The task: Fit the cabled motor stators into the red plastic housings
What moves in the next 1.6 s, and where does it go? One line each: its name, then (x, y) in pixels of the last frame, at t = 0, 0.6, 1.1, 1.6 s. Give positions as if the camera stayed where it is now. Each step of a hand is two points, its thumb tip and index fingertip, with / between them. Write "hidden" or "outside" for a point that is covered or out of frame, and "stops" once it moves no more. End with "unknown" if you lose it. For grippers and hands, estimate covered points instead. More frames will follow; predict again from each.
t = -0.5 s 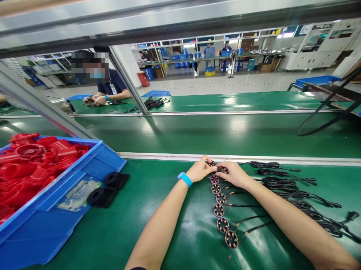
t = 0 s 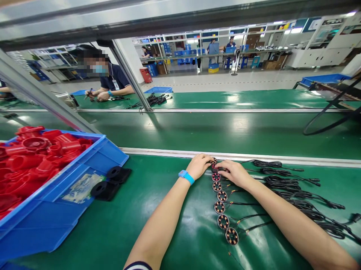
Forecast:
left hand: (211, 164)/(214, 162) (210, 162)/(213, 159) (208, 162)/(213, 159) (215, 172)/(214, 169)

